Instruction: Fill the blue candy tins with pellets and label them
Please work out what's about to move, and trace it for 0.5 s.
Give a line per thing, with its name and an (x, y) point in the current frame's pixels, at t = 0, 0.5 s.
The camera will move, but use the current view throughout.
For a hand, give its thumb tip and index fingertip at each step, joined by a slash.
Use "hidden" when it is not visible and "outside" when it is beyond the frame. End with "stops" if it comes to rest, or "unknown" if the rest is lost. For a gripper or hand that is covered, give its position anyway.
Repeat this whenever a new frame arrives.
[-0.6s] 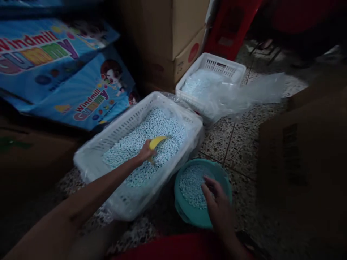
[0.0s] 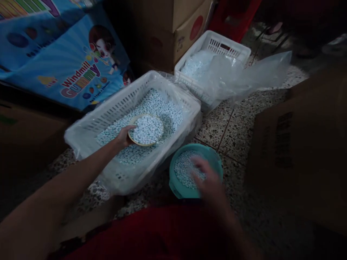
yellow scoop bowl: (146, 130) (156, 127)
left hand: (137, 127)/(140, 128) (144, 124)/(148, 120)
right hand: (192, 174)/(193, 164) (221, 171)/(220, 170)

